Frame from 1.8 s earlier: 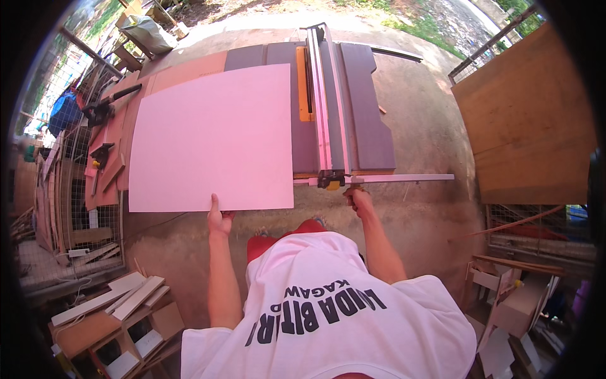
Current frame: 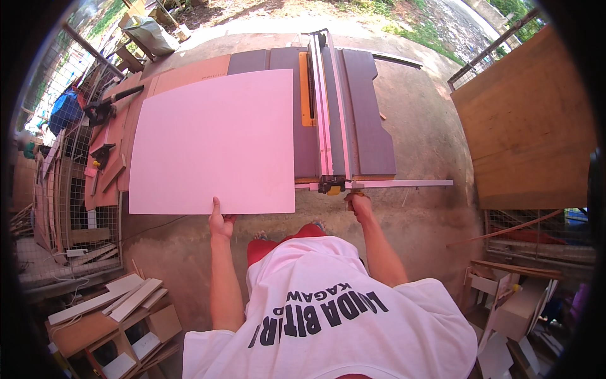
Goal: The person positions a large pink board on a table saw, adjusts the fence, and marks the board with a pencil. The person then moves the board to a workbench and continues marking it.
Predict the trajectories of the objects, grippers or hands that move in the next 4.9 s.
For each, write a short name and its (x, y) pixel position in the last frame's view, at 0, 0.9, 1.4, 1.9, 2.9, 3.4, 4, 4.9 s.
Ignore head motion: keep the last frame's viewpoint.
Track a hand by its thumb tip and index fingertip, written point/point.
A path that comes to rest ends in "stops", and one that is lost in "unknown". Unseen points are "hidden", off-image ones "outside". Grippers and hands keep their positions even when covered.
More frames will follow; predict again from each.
aluminium table saw rip fence: (329, 109) (329, 109) (329, 109) (329, 109) (329, 109) (360, 109) (368, 107) (395, 111)
left hand: (214, 197)/(222, 196) (214, 198)/(223, 196) (214, 197)/(223, 196) (214, 197)/(223, 195) (211, 199)/(220, 200) (226, 206)/(229, 210) (228, 208)/(224, 211) (389, 182)/(388, 163)
right hand: (347, 196)/(350, 200) (347, 197)/(349, 201) (347, 197)/(349, 200) (352, 199)/(354, 199) (360, 200)/(353, 202) (355, 200)/(351, 201) (361, 197)/(350, 199) (424, 248)/(424, 247)

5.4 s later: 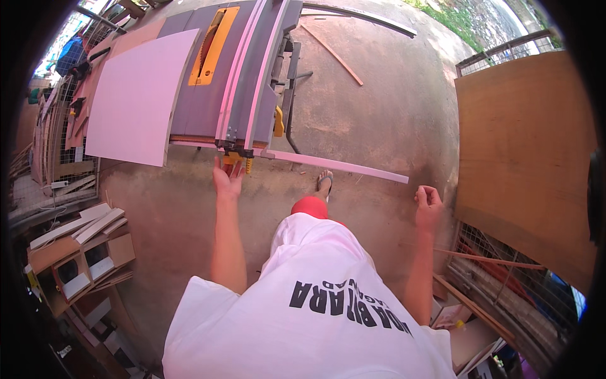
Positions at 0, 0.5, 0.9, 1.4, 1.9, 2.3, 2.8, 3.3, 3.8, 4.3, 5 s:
aluminium table saw rip fence: (248, 71) (243, 73) (238, 72) (243, 66) (257, 70) (258, 59) (257, 60) (264, 32) (383, 7) (432, 36) (433, 43)
left hand: (216, 157)/(226, 156) (218, 158)/(230, 156) (206, 177)/(219, 167) (226, 175)/(225, 171) (230, 202)/(224, 197) (232, 192)/(228, 186) (229, 201)/(226, 193) (230, 199)/(224, 196) (320, 201)/(310, 198) (378, 225)/(366, 221) (378, 234)/(366, 228)
right hand: (422, 190)/(419, 190) (436, 144)/(434, 146) (452, 122)/(451, 125) (363, 9)/(362, 14) outside/(275, 9) outside outside/(278, 9) outside outside (410, 20)/(409, 25) (407, 18)/(404, 25)

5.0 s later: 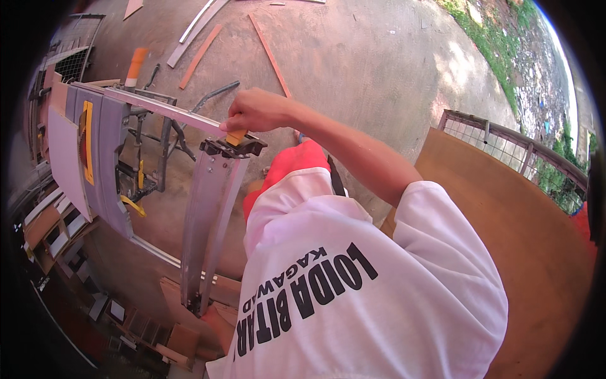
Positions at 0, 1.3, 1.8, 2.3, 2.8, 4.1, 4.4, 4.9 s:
aluminium table saw rip fence: (210, 223) (219, 233) (227, 229) (233, 216) (234, 218) (227, 228) (216, 235) (206, 241)
left hand: (187, 305)/(187, 295) (205, 293)/(212, 291) (205, 289)/(212, 285) (209, 284)/(214, 280) (209, 278)/(214, 271) (199, 291)/(201, 280) (220, 292)/(203, 293) (204, 298)/(191, 292)
right hand: (221, 130)/(239, 126) (248, 108)/(250, 113) (278, 104)/(269, 92) (274, 70)/(274, 74) (280, 89)/(275, 84) (253, 131)/(267, 130) (258, 143)/(269, 143) (220, 142)/(242, 144)

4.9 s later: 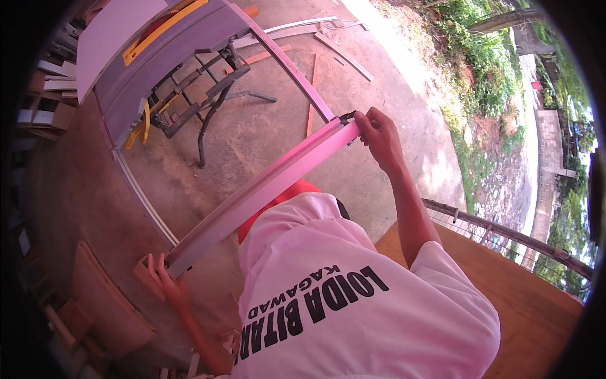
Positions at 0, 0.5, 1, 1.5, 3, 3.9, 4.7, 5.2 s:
aluminium table saw rip fence: (260, 189) (261, 189) (259, 185) (255, 180) (262, 177) (270, 182) (231, 202) (231, 202)
left hand: (174, 269)/(161, 254) (174, 268)/(157, 251) (166, 269)/(161, 258) (159, 241)/(152, 238) (201, 244)/(189, 205) (206, 226)/(201, 200) (113, 294)/(117, 267) (199, 316)/(197, 313)
right hand: (357, 115)/(362, 128) (356, 112)/(359, 122) (352, 104)/(349, 103) (330, 97)/(325, 97) (329, 109)/(327, 118) (339, 115)/(341, 114) (254, 172)/(220, 102) (206, 196)/(204, 162)

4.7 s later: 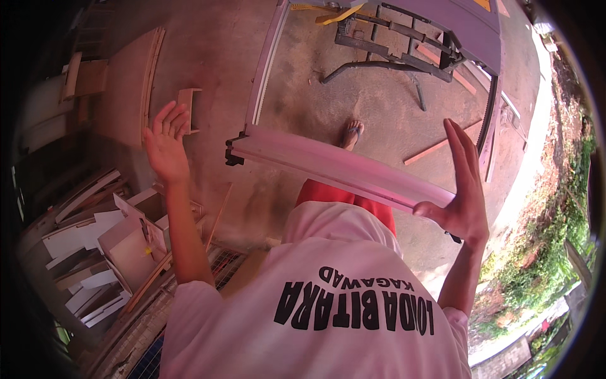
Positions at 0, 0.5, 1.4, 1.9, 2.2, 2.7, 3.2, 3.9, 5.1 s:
left hand: (147, 128)/(177, 103) (202, 202)/(203, 196) (167, 101)/(172, 90) outside outside unknown
right hand: (410, 210)/(451, 125) (338, 151)/(362, 116) (322, 127)/(348, 143) outside outside outside outside unknown

